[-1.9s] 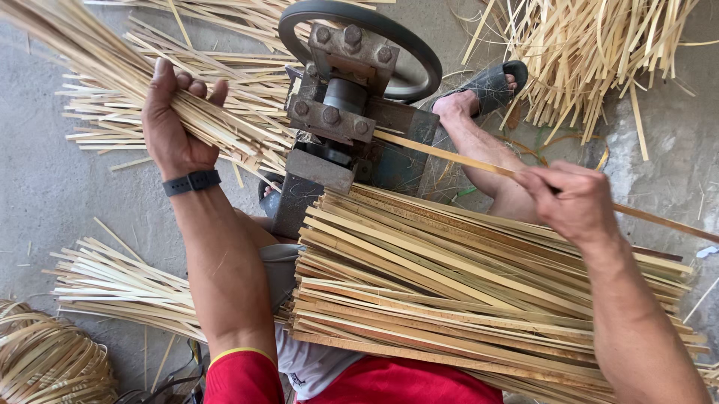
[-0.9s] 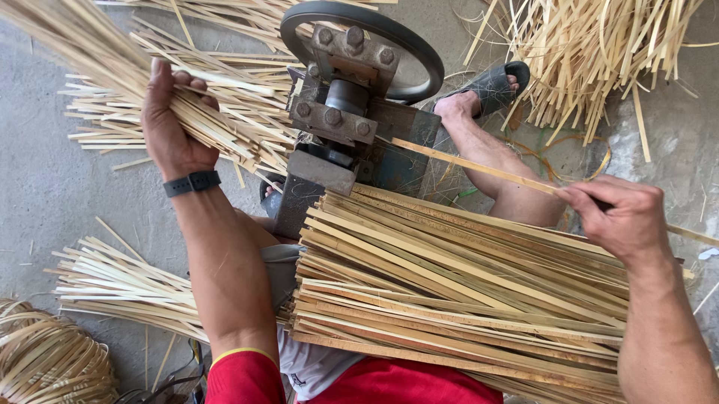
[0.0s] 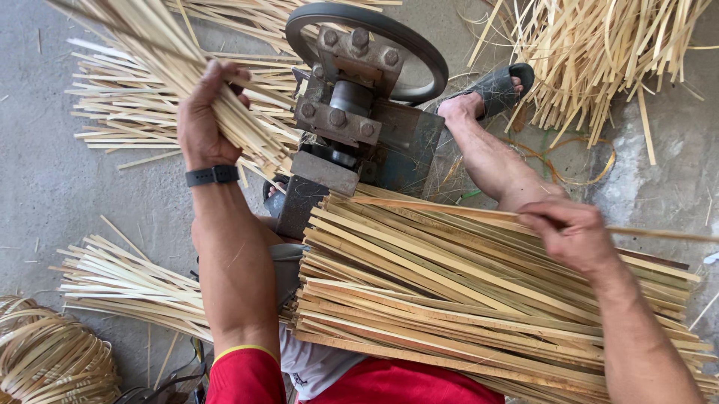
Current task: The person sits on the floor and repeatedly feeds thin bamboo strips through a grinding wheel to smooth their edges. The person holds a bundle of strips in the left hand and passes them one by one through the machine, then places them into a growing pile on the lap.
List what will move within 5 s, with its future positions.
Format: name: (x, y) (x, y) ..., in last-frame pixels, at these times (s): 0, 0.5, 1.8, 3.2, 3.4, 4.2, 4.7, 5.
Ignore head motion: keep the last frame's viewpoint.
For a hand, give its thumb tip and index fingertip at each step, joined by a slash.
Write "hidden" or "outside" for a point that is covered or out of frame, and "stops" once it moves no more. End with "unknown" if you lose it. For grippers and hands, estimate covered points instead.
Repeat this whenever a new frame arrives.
bundle of bamboo strips: (191, 73) (135, 75) (165, 72) (197, 109) (100, 173) (140, 299) stops
bamboo strip: (539, 222) (464, 164) hidden hidden hidden hidden hidden hidden
bamboo strip: hidden hidden hidden hidden hidden hidden (560, 189) (515, 167)
left hand: (211, 61)/(225, 64) (182, 69)/(180, 70) (191, 69)/(190, 57) (180, 63)/(203, 72) (86, 134)/(109, 138) (207, 269)/(165, 288) (229, 93)/(187, 70) (245, 77)/(236, 65)
right hand: (524, 219)/(520, 215) (480, 183)/(481, 172) (512, 217)/(510, 204) (490, 223)/(489, 206) (496, 219)/(494, 201) (519, 197)/(524, 190) (569, 195)/(571, 189) (534, 177)/(535, 168)

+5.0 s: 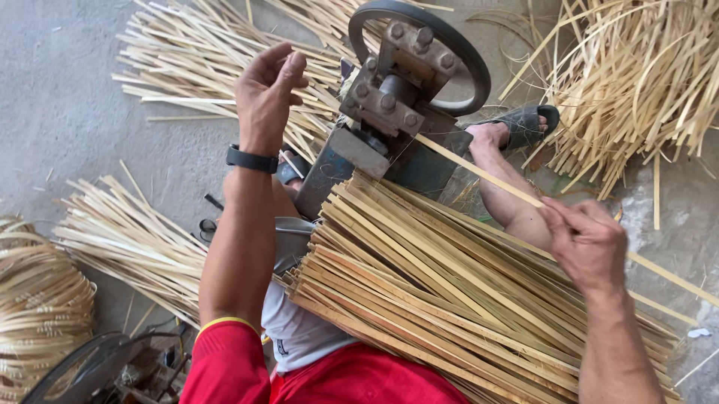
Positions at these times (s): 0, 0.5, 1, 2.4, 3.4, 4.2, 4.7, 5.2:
bundle of bamboo strips: hidden hidden hidden (253, 27) (244, 45) (226, 33) (141, 60) (63, 257)
bamboo strip: (528, 198) (361, 103) (212, 31) hidden hidden hidden hidden hidden
bamboo strip: hidden hidden hidden hidden hidden (525, 253) (548, 262) (556, 252)
left hand: (300, 55)/(293, 43) (309, 43)/(319, 34) (260, 27)/(274, 12) (263, 32)/(290, 34) (265, 33)/(279, 41) (260, 24)/(264, 38) (137, 41)/(134, 24) (78, 248)/(85, 244)
right hand: (544, 211)/(547, 203) (494, 240)/(495, 231) (518, 252)/(517, 246) (515, 243)/(513, 239) (532, 226)/(537, 214) (499, 241)/(497, 234) (543, 258)/(543, 253) (561, 253)/(563, 251)

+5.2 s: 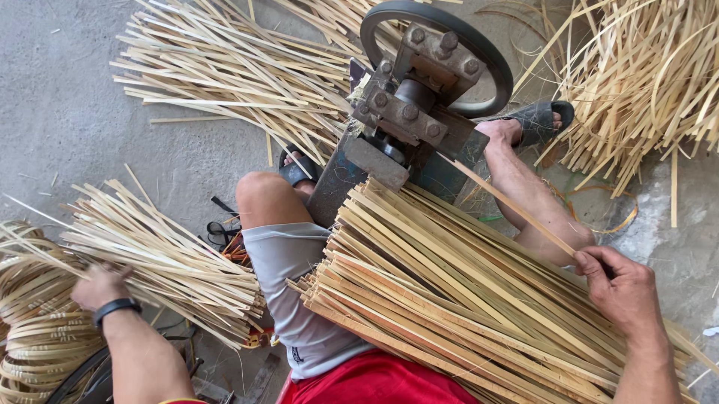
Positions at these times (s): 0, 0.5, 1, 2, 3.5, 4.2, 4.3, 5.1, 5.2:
bundle of bamboo strips: (73, 267) (79, 244) (474, 89) (235, 55) (278, 57) (238, 49) (239, 49) (267, 55) (269, 55)
bamboo strip: (573, 254) (587, 253) (572, 181) (588, 235) hidden hidden hidden hidden hidden
bamboo strip: hidden hidden hidden hidden hidden hidden hidden (542, 213) (499, 184)
left hand: (88, 258)/(95, 253) (113, 233)/(115, 241) (526, 140)/(507, 133) (254, 49)/(267, 57) (290, 42)/(306, 55) (231, 36)/(260, 38) (230, 37)/(259, 37) (291, 49)/(296, 55) (292, 47)/(298, 56)
right hand: (579, 255)/(580, 253) (592, 256)/(600, 261) (571, 257)/(598, 216) (534, 213)/(545, 202) (507, 255)/(506, 246) (530, 252)/(531, 247) (541, 255)/(542, 247) (520, 208)/(525, 197) (502, 217)/(508, 202)

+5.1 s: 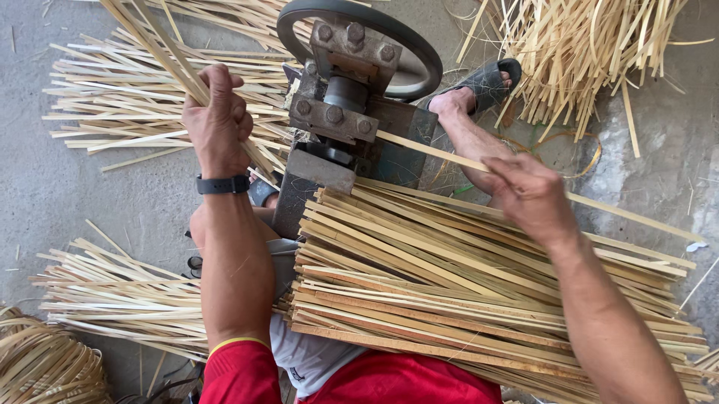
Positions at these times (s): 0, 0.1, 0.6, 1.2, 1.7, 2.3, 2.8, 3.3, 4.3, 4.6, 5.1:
bundle of bamboo strips: (191, 81) (193, 81) (205, 81) (191, 86) (206, 85) (201, 84) (206, 77) (156, 78) (159, 72) (169, 77) (213, 74)
bamboo strip: (506, 176) (458, 158) (181, 52) hidden hidden hidden hidden hidden hidden hidden hidden
bamboo strip: hidden hidden (535, 201) (353, 126) (144, 54) hidden hidden hidden hidden hidden hidden
bamboo strip: hidden hidden hidden hidden (536, 209) (334, 115) (140, 54) hidden hidden hidden hidden
bamboo strip: hidden hidden hidden hidden hidden hidden (551, 230) (540, 184) hidden hidden hidden
bamboo strip: hidden hidden hidden hidden hidden hidden hidden hidden (563, 181) (481, 166) (207, 71)
left hand: (213, 70)/(223, 74) (214, 68)/(226, 75) (201, 61)/(224, 64) (187, 61)/(207, 75) (193, 62)/(212, 63) (201, 61)/(220, 71) (208, 57)/(222, 67) (147, 70)/(175, 68) (158, 65)/(187, 65) (169, 63)/(190, 74) (220, 58)/(233, 69)
right hand: (484, 177)/(486, 164) (468, 190)/(471, 173) (521, 201)/(516, 196) (466, 207)/(467, 197) (530, 205)/(532, 206) (473, 213)/(471, 205) (494, 221)/(491, 207) (534, 185)/(531, 178) (555, 182)/(562, 177) (475, 180)/(480, 167) (503, 215)/(500, 210)

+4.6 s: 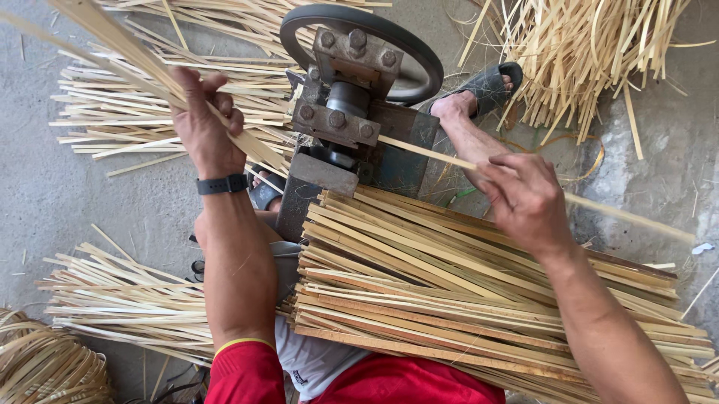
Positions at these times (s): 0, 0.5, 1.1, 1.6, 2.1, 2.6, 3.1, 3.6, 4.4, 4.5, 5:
bundle of bamboo strips: (174, 84) (218, 80) (166, 83) (214, 82) (160, 85) (215, 81) (171, 82) (163, 85) (212, 83) (209, 84) (161, 86)
bamboo strip: (483, 169) (212, 77) hidden hidden hidden hidden hidden hidden hidden hidden hidden
bamboo strip: hidden (538, 221) (462, 161) (183, 55) hidden hidden hidden hidden hidden hidden hidden
bamboo strip: hidden hidden hidden (536, 224) (547, 176) (291, 106) (131, 70) hidden hidden hidden hidden
bamboo strip: hidden hidden hidden hidden hidden hidden (559, 190) (555, 198) (217, 77) (179, 66) hidden
bamboo strip: hidden hidden hidden hidden hidden hidden hidden hidden (547, 211) (545, 204) (532, 179)
left hand: (174, 70)/(195, 81) (225, 65)/(237, 75) (167, 73)/(191, 76) (218, 64)/(233, 73) (164, 73)/(186, 76) (222, 65)/(236, 76) (174, 70)/(193, 73) (161, 71)/(181, 69) (223, 66)/(233, 73) (218, 65)/(229, 71) (165, 72)/(183, 85)
right hand: (478, 183)/(482, 171) (505, 218)/(502, 213) (497, 180)/(505, 169) (504, 226)/(504, 218) (545, 181)/(549, 174) (491, 229)/(490, 219) (580, 199)/(585, 192) (566, 206)/(571, 199) (537, 219)/(536, 211) (545, 210)/(544, 201) (515, 187)/(511, 177)

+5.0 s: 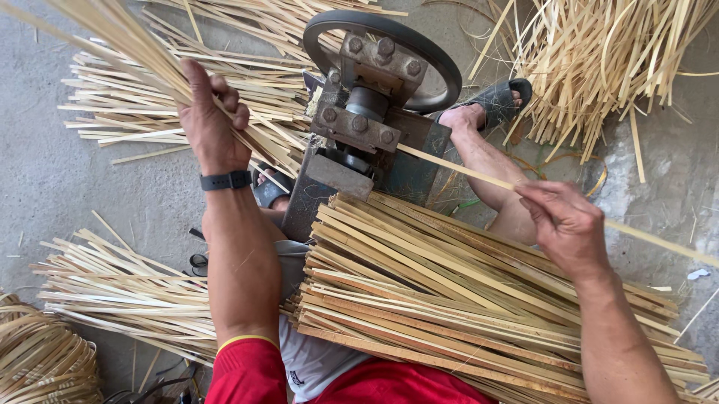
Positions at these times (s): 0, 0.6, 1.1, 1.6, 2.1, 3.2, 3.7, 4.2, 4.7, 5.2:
bundle of bamboo strips: (180, 79) (227, 79) (178, 76) (228, 80) (215, 76) (225, 77) (178, 72) (193, 78) (218, 75) (186, 77)
bamboo strip: (539, 195) (193, 54) hidden hidden hidden hidden hidden hidden hidden hidden
bamboo strip: hidden (543, 239) (542, 197) (267, 90) (168, 48) hidden hidden hidden hidden hidden
bamboo strip: hidden hidden hidden hidden (536, 244) (203, 63) hidden hidden hidden hidden
bamboo strip: hidden hidden hidden hidden hidden (555, 251) (558, 223) (434, 158) (142, 39) hidden
bamboo strip: hidden hidden hidden hidden hidden hidden (518, 230) (518, 230) (537, 239) (549, 199)
left hand: (185, 65)/(201, 79) (241, 61)/(245, 62) (185, 61)/(205, 81) (238, 62)/(247, 70) (226, 60)/(235, 72) (242, 64)/(248, 71) (191, 64)/(203, 70) (209, 69)/(214, 75) (239, 62)/(243, 66) (206, 66)/(212, 69)
right hand: (522, 202)/(519, 192) (519, 235)/(519, 226) (529, 203)/(530, 189) (497, 235)/(493, 230) (518, 247)/(516, 237) (507, 237)/(503, 232) (559, 227)/(555, 224) (510, 207)/(517, 193) (512, 236)/(513, 227) (513, 199)/(513, 188)

